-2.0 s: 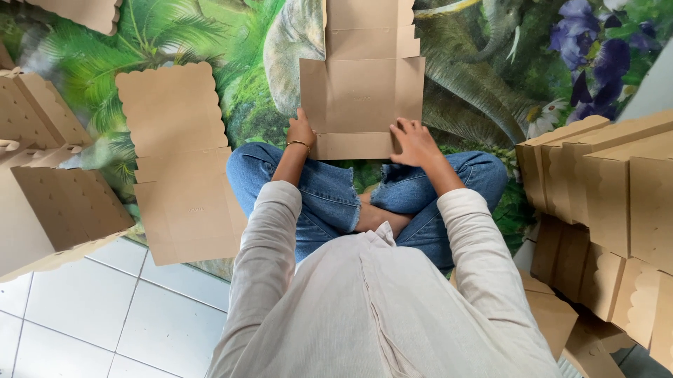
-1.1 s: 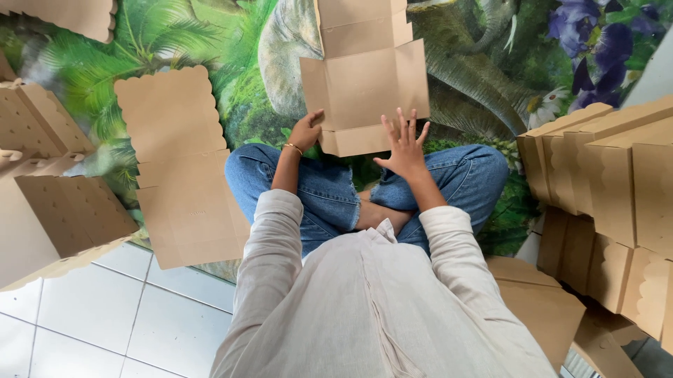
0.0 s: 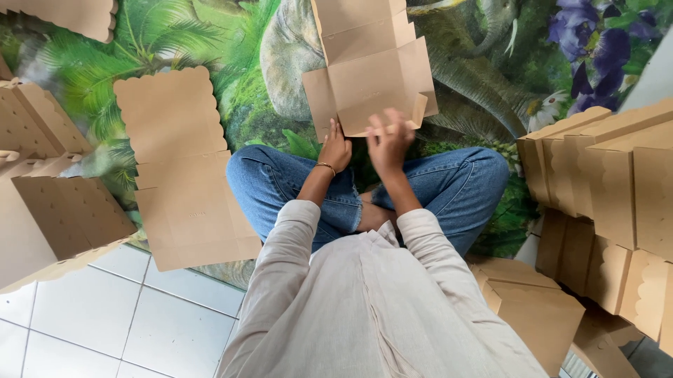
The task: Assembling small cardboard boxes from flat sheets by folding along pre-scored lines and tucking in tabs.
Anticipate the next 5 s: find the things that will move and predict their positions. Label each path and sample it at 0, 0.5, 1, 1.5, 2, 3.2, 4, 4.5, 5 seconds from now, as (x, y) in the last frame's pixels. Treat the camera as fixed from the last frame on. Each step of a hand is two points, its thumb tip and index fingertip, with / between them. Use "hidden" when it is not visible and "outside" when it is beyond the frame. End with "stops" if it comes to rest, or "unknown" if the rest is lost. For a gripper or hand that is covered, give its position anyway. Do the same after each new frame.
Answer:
brown cardboard box blank with scalloped lid: (367, 65) (365, 66) (358, 82) (360, 77) (361, 83) (354, 85) stops
left hand: (349, 142)/(339, 124) (349, 133)/(340, 119) (329, 140)/(324, 146) (329, 141)/(322, 132) (388, 164)/(384, 139) (382, 145)/(382, 140) stops
right hand: (369, 130)/(372, 118) (414, 116)/(421, 101) (398, 140)/(400, 147) (398, 134)/(402, 141) (391, 141)/(397, 152) (383, 146)/(385, 149) (381, 141)/(381, 146) stops

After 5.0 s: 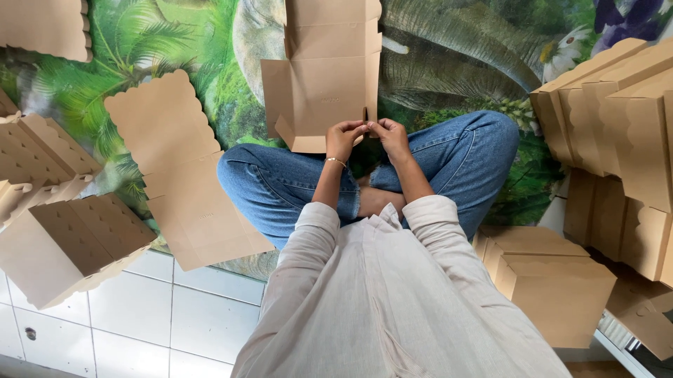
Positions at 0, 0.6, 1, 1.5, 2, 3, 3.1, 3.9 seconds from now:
brown cardboard box blank with scalloped lid: (328, 66) (329, 66) (328, 66) (331, 65) (337, 67) (346, 64) stops
left hand: (370, 128)/(364, 121) (366, 125)/(365, 118) (367, 127)/(365, 120) (372, 124)/(373, 117) (317, 119)/(318, 103) (327, 137)/(323, 136) stops
right hand: (368, 123)/(369, 125) (369, 122)/(369, 123) (370, 124)/(372, 123) (374, 125)/(376, 122) (380, 122)/(390, 128) (327, 139)/(327, 135) stops

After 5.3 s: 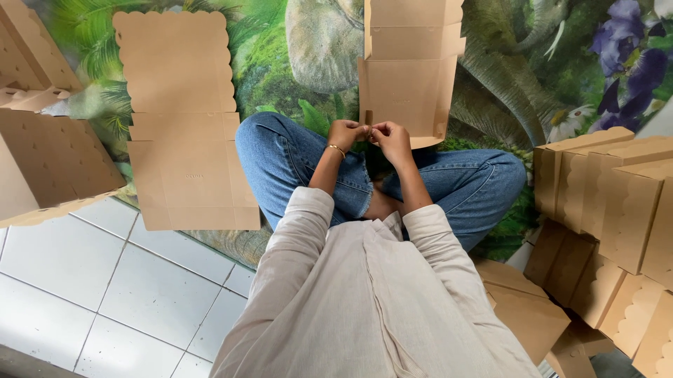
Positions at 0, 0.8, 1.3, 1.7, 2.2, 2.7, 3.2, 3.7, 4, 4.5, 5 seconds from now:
brown cardboard box blank with scalloped lid: (408, 66) (412, 66) (411, 69) (410, 69) (415, 60) (411, 61) (411, 98) (407, 91) (408, 84) stops
left hand: (369, 130)/(361, 127) (370, 127)/(369, 124) (369, 127)/(361, 118) (356, 126)/(350, 129) (384, 55)/(360, 47) (374, 73)/(370, 73) (364, 94)/(365, 89) (384, 70)/(376, 64) (378, 66)/(366, 64) (448, 103)/(435, 102) (435, 106)/(431, 103)
right hand: (371, 130)/(370, 127) (369, 129)/(369, 126) (366, 127)/(368, 122) (385, 124)/(383, 119) (448, 65)/(461, 64) (428, 85)/(435, 83) (444, 87)/(488, 79) (442, 82)/(449, 79) (437, 76)/(439, 79) (455, 86)/(444, 104) (433, 109)/(437, 108)

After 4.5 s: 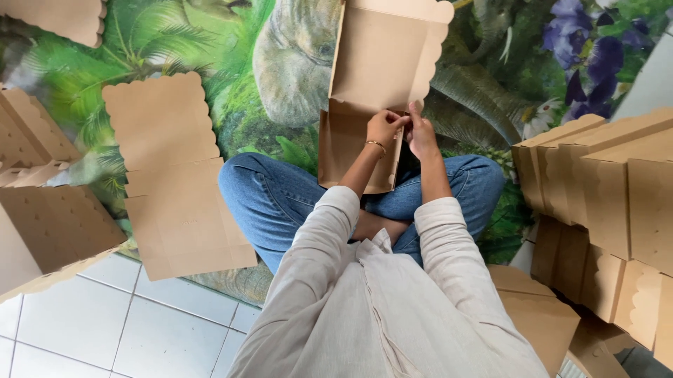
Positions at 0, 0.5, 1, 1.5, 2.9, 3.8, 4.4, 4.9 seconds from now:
left hand: (411, 119)/(400, 120) (402, 123)/(399, 121) (398, 127)/(397, 125) (394, 133)/(395, 129) (399, 132)/(395, 129) (399, 126)/(395, 124) stops
right hand: (411, 104)/(405, 122) (398, 127)/(403, 125) (405, 127)/(407, 128) (405, 130)/(405, 132) (400, 122)/(401, 124) (403, 124)/(407, 128) stops

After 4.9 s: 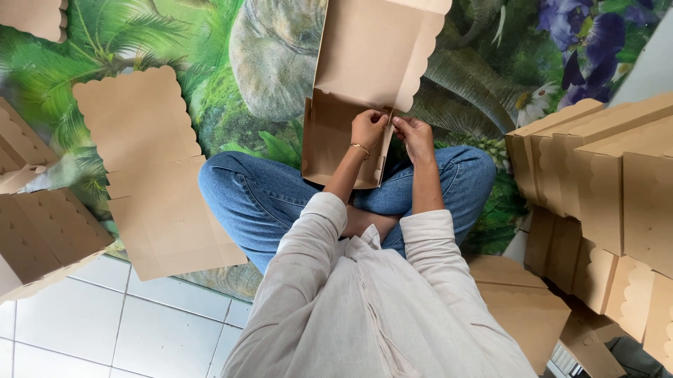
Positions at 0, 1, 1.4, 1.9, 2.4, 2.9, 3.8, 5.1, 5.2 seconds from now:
left hand: (388, 117)/(385, 115) (312, 116)/(292, 108) (307, 115)/(305, 114) (309, 116)/(313, 119) (315, 114)/(313, 122) (317, 116)/(311, 125) (322, 116)/(321, 121) (312, 121)/(309, 120) (312, 120)/(310, 119)
right hand: (393, 119)/(395, 119) (390, 105)/(395, 104) (307, 103)/(314, 101) (305, 119)/(306, 116) (306, 121)/(303, 120) (305, 121)/(308, 120) (299, 122)/(297, 124) (310, 123)/(311, 124) (310, 122)/(308, 123)

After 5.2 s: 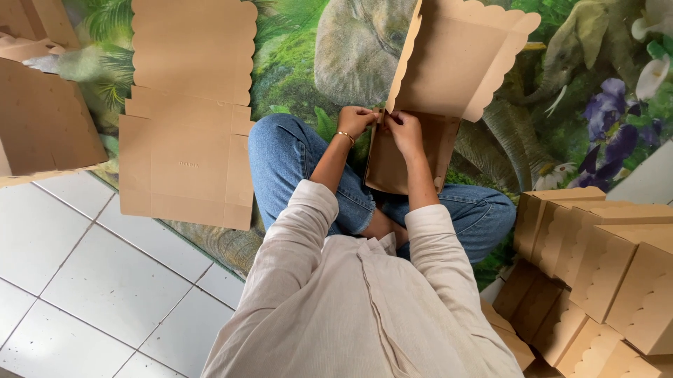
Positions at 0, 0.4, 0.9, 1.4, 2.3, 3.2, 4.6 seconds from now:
brown cardboard box blank with scalloped lid: (432, 108) (431, 110) (431, 109) (430, 109) (424, 107) (449, 116) (440, 132)
left hand: (378, 116)/(373, 113) (378, 118)/(374, 117) (379, 116)/(376, 116) (380, 118)/(376, 114) (378, 123)/(369, 94) (431, 57)/(425, 55) (406, 74)/(403, 73)
right hand: (385, 118)/(382, 118) (385, 121)/(382, 121) (380, 119)/(381, 118) (380, 117)/(382, 119) (381, 127)/(384, 116) (516, 98)/(503, 101) (516, 126)/(525, 131)

